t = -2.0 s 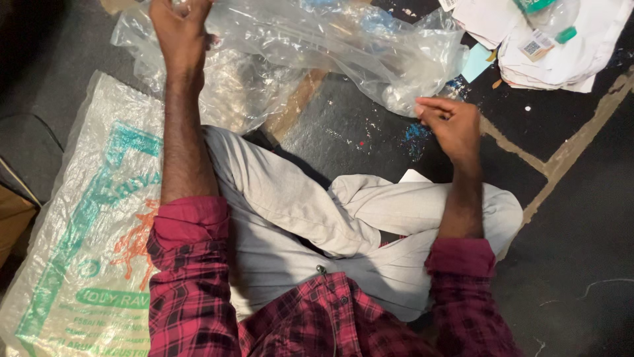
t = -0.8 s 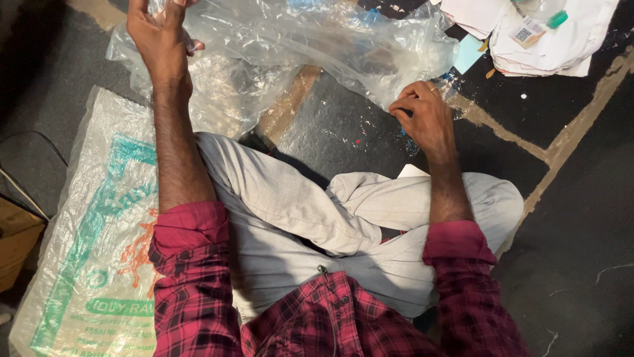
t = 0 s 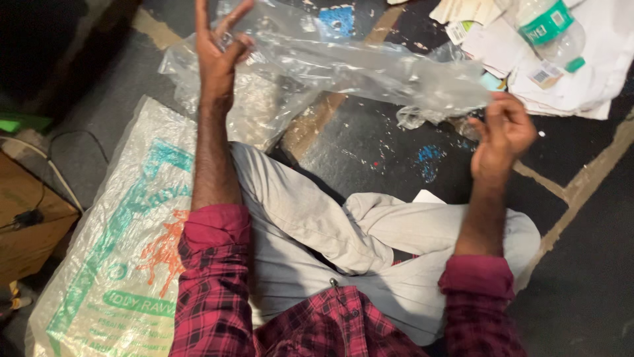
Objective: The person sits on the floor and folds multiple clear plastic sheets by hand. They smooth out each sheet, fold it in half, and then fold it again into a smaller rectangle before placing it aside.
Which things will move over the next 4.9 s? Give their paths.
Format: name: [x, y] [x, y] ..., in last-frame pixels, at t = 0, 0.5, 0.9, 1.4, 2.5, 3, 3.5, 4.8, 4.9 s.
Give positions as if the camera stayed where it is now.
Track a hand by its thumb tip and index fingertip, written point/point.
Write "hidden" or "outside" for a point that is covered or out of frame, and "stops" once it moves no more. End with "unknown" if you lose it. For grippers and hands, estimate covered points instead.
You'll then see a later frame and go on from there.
long clear plastic sheet: [357, 69] [370, 70] [361, 82] [339, 77] [382, 88] [390, 84] [384, 82] [367, 71] [374, 75]
white paper piece: [427, 197] [427, 197] [427, 197] [427, 197] [427, 197] [427, 197] [427, 197] [413, 192] [412, 198]
left hand: [248, 38]/outside [246, 48]/[239, 3] [256, 41]/[252, 19] [220, 31]/[213, 22] [291, 80]/[291, 67] [342, 140]/[345, 107] [375, 125]/[364, 108] [348, 96]/[363, 70] [349, 101]/[366, 75]
right hand: [493, 103]/[495, 97] [552, 105]/[556, 103] [534, 111]/[542, 108] [512, 107]/[519, 97] [517, 92]/[522, 82] [518, 89]/[521, 82] [506, 102]/[507, 96] [418, 199]/[430, 187] [417, 205]/[421, 196]

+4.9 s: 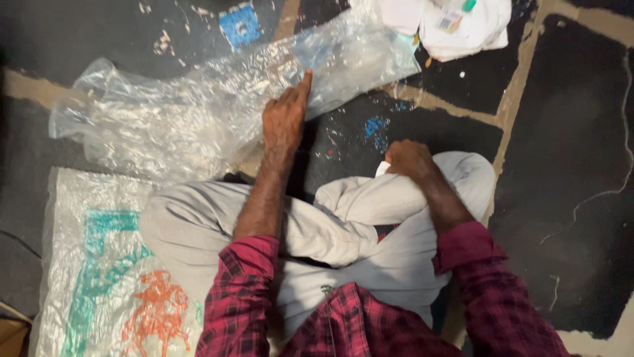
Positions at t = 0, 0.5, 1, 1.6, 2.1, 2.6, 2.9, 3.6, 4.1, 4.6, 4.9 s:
long clear plastic sheet: [312, 69] [305, 72] [305, 70] [329, 91] [339, 96] [330, 99] [339, 105] [340, 91] [341, 82] [343, 87] [346, 89]
crinkled clear plastic sheet: [139, 124] [139, 124] [139, 124] [139, 124] [139, 124] [139, 124] [139, 124] [139, 124] [161, 122] [184, 129] [186, 125]
white paper piece: [383, 170] [405, 103] [419, 64] [459, 76] stops
left hand: [297, 100]/[305, 71] [293, 98]/[301, 74] [300, 103]/[309, 82] [337, 154]/[328, 111] [240, 79]/[202, 62] [216, 77]/[213, 73] [235, 98]/[228, 96] [228, 56]/[227, 61] [256, 160]/[223, 104] [249, 162]/[242, 145] [254, 168]/[244, 139]
right hand: [389, 174]/[390, 164] [424, 92]/[429, 91] [418, 62]/[423, 55] [402, 50]/[418, 32] [420, 48]/[412, 52] [424, 56]/[419, 62] [431, 52]/[430, 58] [435, 53]/[433, 60] [444, 56]/[441, 62] stops

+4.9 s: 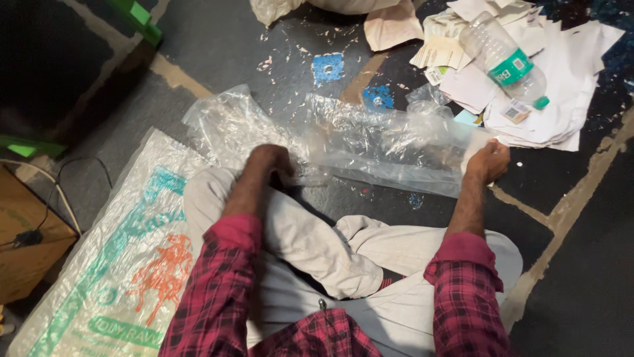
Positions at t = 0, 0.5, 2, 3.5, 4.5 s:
long clear plastic sheet: [391, 146] [390, 125] [378, 129] [371, 130] [371, 127]
crinkled clear plastic sheet: [243, 129] [225, 133] stops
left hand: [283, 184]/[286, 158] [320, 143]/[311, 91] [302, 129]/[301, 121] [291, 111]/[292, 127] [292, 123]/[290, 114]
right hand: [494, 139]/[492, 146] [498, 135]/[492, 140] [399, 136]/[421, 112] [398, 138]/[421, 112] [393, 138]/[420, 111]

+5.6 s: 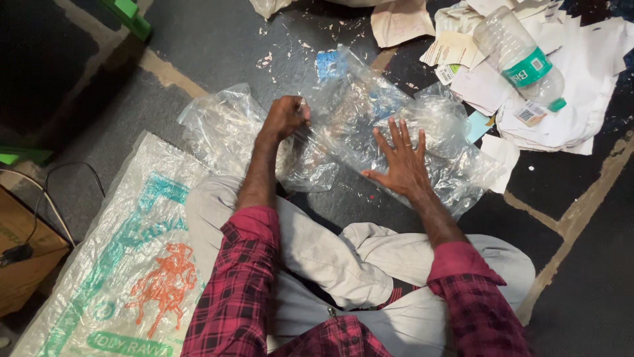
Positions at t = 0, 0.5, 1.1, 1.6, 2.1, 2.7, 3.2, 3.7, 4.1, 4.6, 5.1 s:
long clear plastic sheet: [386, 129] [383, 126] [373, 129] [367, 137] [382, 139] [373, 135] [359, 120] [348, 110] [343, 116] [338, 128] [322, 118]
left hand: [309, 118]/[306, 115] [297, 96]/[298, 98] [304, 113]/[291, 117] [311, 112]/[297, 92] [302, 118]/[295, 105] [301, 96]/[292, 78] [177, 210]/[168, 207] [239, 305]/[237, 302] [247, 314]/[239, 304] [259, 329]/[243, 323] [196, 330]/[182, 310]
right hand: [363, 177]/[376, 131] [363, 177]/[376, 132] [378, 155]/[389, 124] [411, 139]/[417, 114] [455, 123]/[476, 116] [430, 148]/[441, 149] [422, 133]/[430, 128] [411, 126]/[416, 118] [402, 122]/[410, 118] [390, 132]/[397, 130] [372, 144]/[380, 117]

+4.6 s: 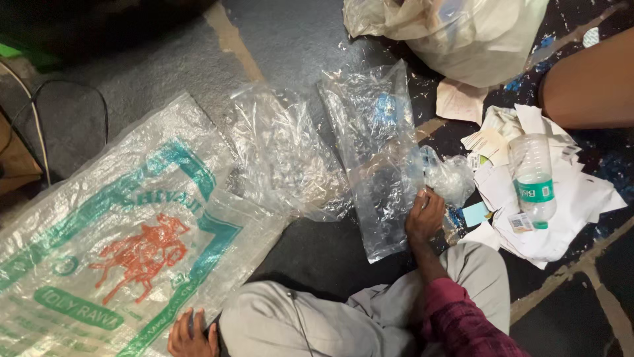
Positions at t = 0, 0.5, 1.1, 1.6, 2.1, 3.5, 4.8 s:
long clear plastic sheet: [374, 159] [368, 144] [425, 170] [422, 153] [432, 144] [392, 119] [435, 135]
crinkled clear plastic sheet: [285, 151] [285, 151] [285, 151] [285, 151] [311, 129] [428, 259] [428, 259]
left hand: [215, 316]/[200, 304] [168, 313]/[161, 288] outside [381, 227]/[347, 203] [337, 190]/[336, 182] [370, 202]/[352, 190] [330, 189]/[325, 175]
right hand: [422, 190]/[426, 191] [397, 189]/[417, 171] [467, 202]/[464, 187] [472, 189]/[475, 170] [490, 176]/[496, 156] [436, 170]/[434, 154] [487, 173]/[482, 145]

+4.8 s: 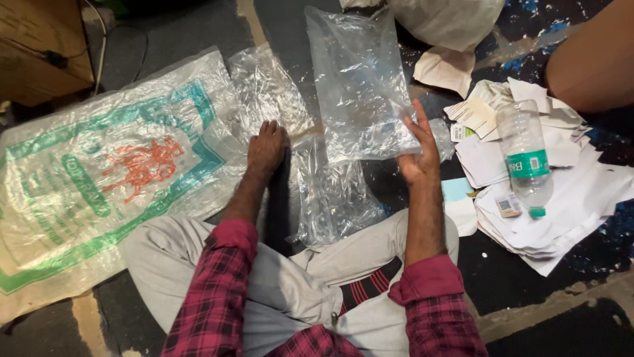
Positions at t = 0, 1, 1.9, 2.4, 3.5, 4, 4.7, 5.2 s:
long clear plastic sheet: [362, 84] [363, 97] [345, 120] [318, 121] [303, 115] [301, 118] [304, 135] [295, 118]
small clear plastic sheet: [269, 91] [310, 187] [328, 208] [312, 223] stops
printed plastic sack with horse logo: [109, 177] [109, 177] [109, 177] [109, 177] [105, 234] [84, 295] [69, 270] [69, 270]
left hand: [283, 142]/[280, 128] [345, 235]/[352, 224] [373, 236]/[374, 226] [280, 174]/[267, 146] [192, 294]/[186, 275] [125, 282]/[120, 281] [218, 125]/[204, 125] [223, 136]/[224, 111]
right hand: [408, 123]/[413, 102] [408, 134]/[412, 113] [403, 154]/[406, 135] [385, 146]/[396, 130] [377, 151]/[387, 130] [372, 154]/[379, 127] [387, 151]/[374, 133] [301, 155]/[317, 113]

